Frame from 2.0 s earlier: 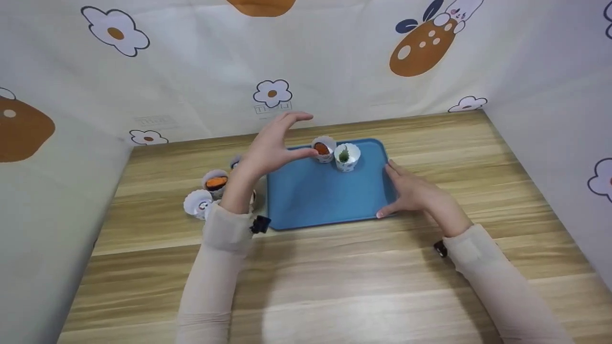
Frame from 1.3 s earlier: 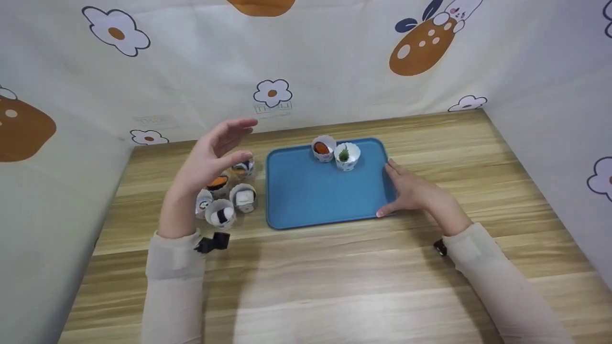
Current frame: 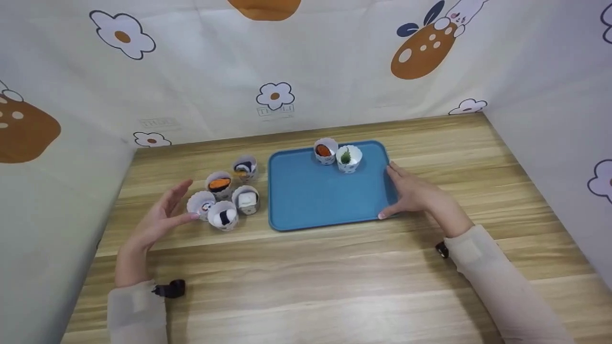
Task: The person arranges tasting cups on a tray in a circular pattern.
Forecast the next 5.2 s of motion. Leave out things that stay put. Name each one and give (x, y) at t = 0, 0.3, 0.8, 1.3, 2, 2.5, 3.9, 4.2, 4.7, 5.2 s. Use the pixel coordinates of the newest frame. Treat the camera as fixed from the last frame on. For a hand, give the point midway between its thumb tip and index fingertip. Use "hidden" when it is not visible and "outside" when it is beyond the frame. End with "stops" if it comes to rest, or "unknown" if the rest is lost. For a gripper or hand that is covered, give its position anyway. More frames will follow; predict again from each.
white paper cup with white sushi roll: (201, 204) (201, 204) (202, 204) (201, 205) (196, 196) (205, 189) (237, 177) (247, 173) (266, 169) (288, 169)
left hand: (190, 202) (191, 206) (198, 208) (196, 208) (190, 199) (200, 193) (232, 181) (242, 177) (262, 172) (284, 172)

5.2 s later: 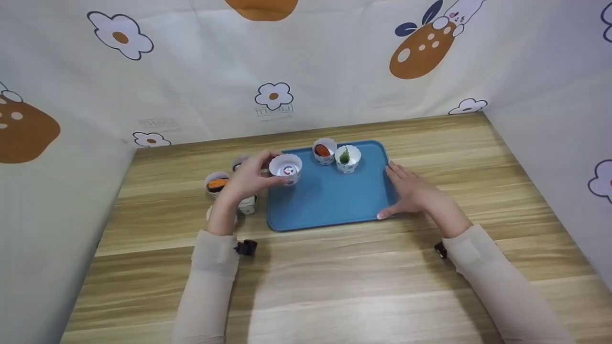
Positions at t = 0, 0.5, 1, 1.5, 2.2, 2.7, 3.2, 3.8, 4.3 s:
white paper cup with white sushi roll: (286, 169) (313, 172) (335, 175) (351, 180) (356, 181) stops
left hand: (282, 172) (310, 175) (332, 177) (346, 182) (349, 183) (346, 179) (342, 174) (332, 164) (319, 162)

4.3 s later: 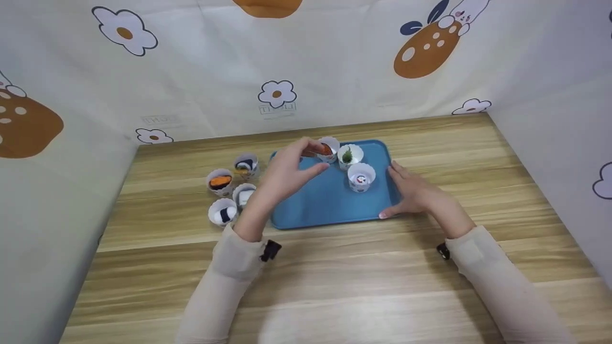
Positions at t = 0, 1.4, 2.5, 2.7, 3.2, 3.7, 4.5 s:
left hand: (322, 161) (231, 177) (215, 203) (217, 206) (221, 211) (223, 216) (223, 219)

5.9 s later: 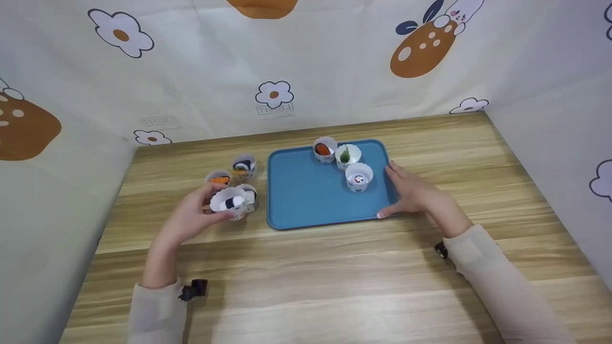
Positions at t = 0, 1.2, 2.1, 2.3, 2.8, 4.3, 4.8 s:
paper cup with black-banded white sushi: (229, 204) (269, 195) (306, 194) (316, 195) (334, 195) (348, 197) (349, 197)
left hand: (227, 205) (266, 195) (305, 196) (315, 196) (333, 197) (347, 199) (345, 199)

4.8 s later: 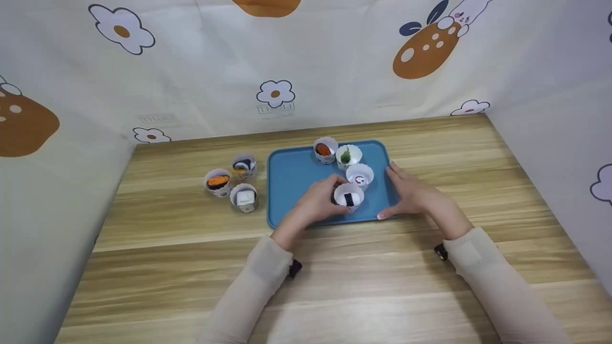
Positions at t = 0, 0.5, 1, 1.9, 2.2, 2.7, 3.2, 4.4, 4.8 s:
left hand: (345, 200) (341, 199) (336, 198) (326, 194) (321, 191) (311, 186) (298, 183) (241, 166) (225, 163)

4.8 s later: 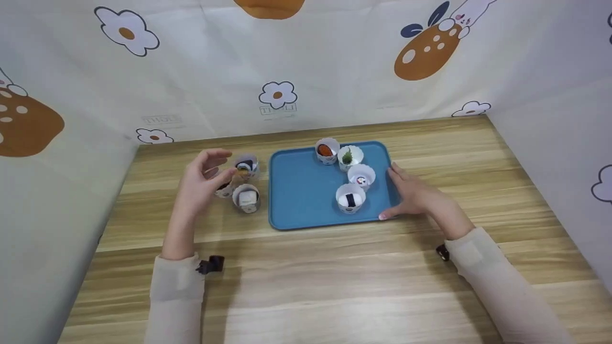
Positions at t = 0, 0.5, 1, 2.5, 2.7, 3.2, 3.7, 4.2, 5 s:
left hand: (228, 163) (218, 168) (216, 169) (216, 178) (216, 179) (216, 181) (215, 182) stops

